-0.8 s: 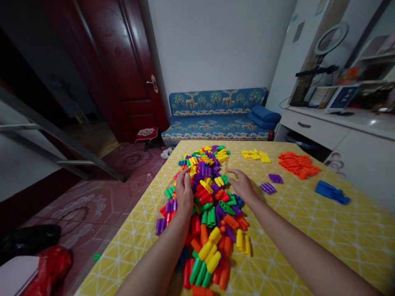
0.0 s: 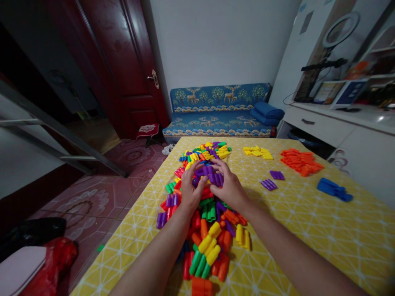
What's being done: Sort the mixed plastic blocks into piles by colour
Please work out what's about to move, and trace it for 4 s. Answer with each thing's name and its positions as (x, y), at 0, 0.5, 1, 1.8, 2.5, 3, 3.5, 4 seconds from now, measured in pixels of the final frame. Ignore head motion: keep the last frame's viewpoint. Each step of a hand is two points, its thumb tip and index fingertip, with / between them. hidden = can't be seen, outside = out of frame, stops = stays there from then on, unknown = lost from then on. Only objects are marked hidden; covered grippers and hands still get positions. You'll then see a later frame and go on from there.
purple plastic blocks: (214, 177) (217, 200) (215, 190) (269, 167) (261, 173) stops
left hand: (204, 176)/(200, 164) (202, 175)/(201, 171) (205, 181)/(206, 169) (200, 175)/(200, 163) (199, 174)/(200, 165) (199, 173)/(200, 166) (219, 192)/(219, 182) (210, 178)/(212, 172)
right hand: (211, 183)/(210, 160) (215, 201)/(208, 178) (210, 193)/(204, 179) (270, 168)/(265, 166) (255, 183)/(257, 171) (251, 184)/(253, 173) (231, 195)/(232, 184) (220, 193)/(223, 179)

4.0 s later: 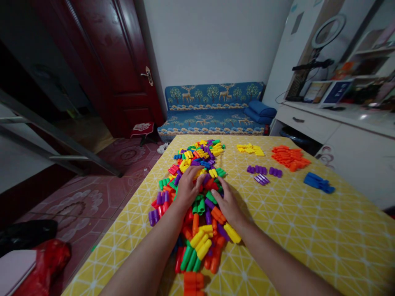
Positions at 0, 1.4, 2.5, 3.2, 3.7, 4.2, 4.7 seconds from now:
yellow plastic block: (206, 178) (210, 172) (247, 144) (246, 144) (249, 147) (249, 147) hidden
left hand: (204, 175)/(206, 169) (210, 181)/(210, 166) (206, 176)/(202, 162) (203, 175)/(203, 165) (201, 176)/(207, 174) stops
right hand: (214, 189)/(217, 175) (215, 172)/(213, 167) (246, 147)/(248, 144) (246, 147)/(245, 143) (221, 180)/(213, 172) (225, 189)/(221, 186) (214, 214)/(212, 198)

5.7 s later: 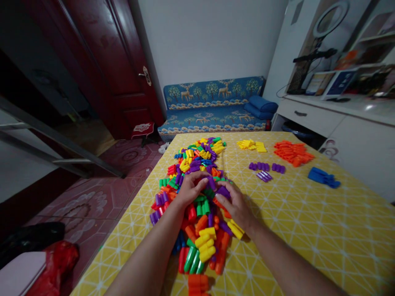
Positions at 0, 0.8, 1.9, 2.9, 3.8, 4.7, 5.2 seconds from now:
purple plastic blocks: (221, 191) (215, 190) (279, 173) stops
left hand: (209, 178)/(210, 177) (212, 181)/(212, 180) (208, 176)/(210, 183) (209, 176)/(210, 184) (197, 172)/(194, 159) (196, 178)/(199, 169) (222, 195)/(218, 187)
right hand: (219, 195)/(216, 185) (214, 195)/(209, 189) (276, 171)/(275, 168) (242, 179)/(239, 175) (231, 182)/(228, 177) (230, 191)/(224, 179) (229, 179)/(232, 181)

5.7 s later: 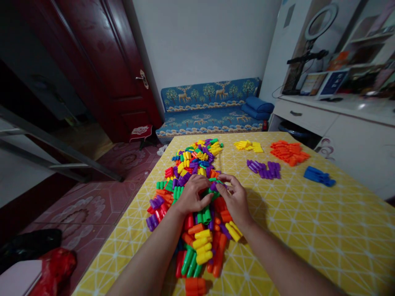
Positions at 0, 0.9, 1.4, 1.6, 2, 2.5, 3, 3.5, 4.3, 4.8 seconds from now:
purple plastic blocks: (215, 187) (229, 184) (225, 185) (225, 185) (217, 185) (217, 188) (275, 167) (268, 167) (272, 169) (272, 169)
left hand: (214, 195)/(214, 192) (193, 176)/(193, 163) (204, 179)/(198, 176) (203, 179)/(198, 173) (206, 184)/(211, 184) (208, 189)/(216, 181) (207, 186)/(212, 176) (206, 186)/(212, 174) (205, 184)/(210, 174) (196, 179)/(193, 171)
right hand: (218, 183)/(219, 179) (233, 177)/(233, 180) (228, 178)/(229, 182) (228, 178)/(228, 181) (216, 189)/(216, 176) (213, 191)/(213, 178) (265, 166)/(270, 165) (265, 168)/(272, 158) (246, 174)/(243, 173) (222, 188)/(220, 179)

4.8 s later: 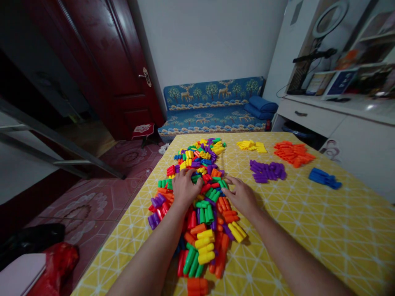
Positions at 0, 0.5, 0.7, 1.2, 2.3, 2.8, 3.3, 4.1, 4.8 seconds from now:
green plastic blocks: (223, 185) (221, 186) (221, 186) (221, 185) (221, 185) (221, 185) (219, 183) (232, 178) (244, 174)
left hand: (199, 178)/(196, 170) (199, 176)/(196, 171) (195, 173)/(195, 171) (198, 175)/(197, 166) (198, 178)/(196, 170) (207, 182)/(211, 172) (217, 186)/(213, 183) (215, 184)/(216, 186) (214, 183)/(214, 186)
right hand: (225, 188)/(223, 178) (223, 193)/(218, 179) (223, 192)/(218, 179) (223, 191)/(219, 179) (222, 192)/(218, 179) (222, 193)/(217, 177) (225, 189)/(219, 174) (232, 180)/(234, 173) (245, 174)/(245, 169)

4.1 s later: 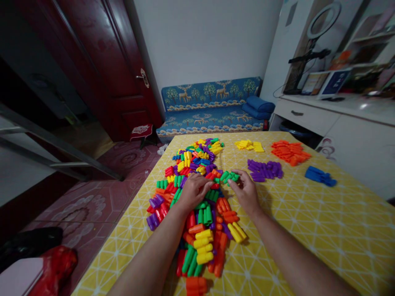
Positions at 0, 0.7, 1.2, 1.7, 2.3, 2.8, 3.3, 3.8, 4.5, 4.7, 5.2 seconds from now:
green plastic blocks: (229, 177) (241, 173) (272, 173) (307, 188) (344, 204) (351, 208) stops
red plastic blocks: (211, 176) (211, 176) (211, 176) (211, 176) (211, 176) (211, 176) (211, 176) (210, 179) (216, 182) (217, 183) (214, 182)
left hand: (213, 183)/(214, 185) (212, 183)/(213, 186) (212, 182)/(212, 187) (212, 182)/(212, 186) (211, 182)/(212, 187) (211, 182)/(211, 187) (205, 177)/(207, 178) (209, 186)/(209, 174) (211, 182)/(212, 181) (213, 184)/(213, 184) (202, 173)/(204, 174)
right hand: (229, 180)/(232, 173) (242, 174)/(243, 169) (271, 175)/(274, 169) unknown

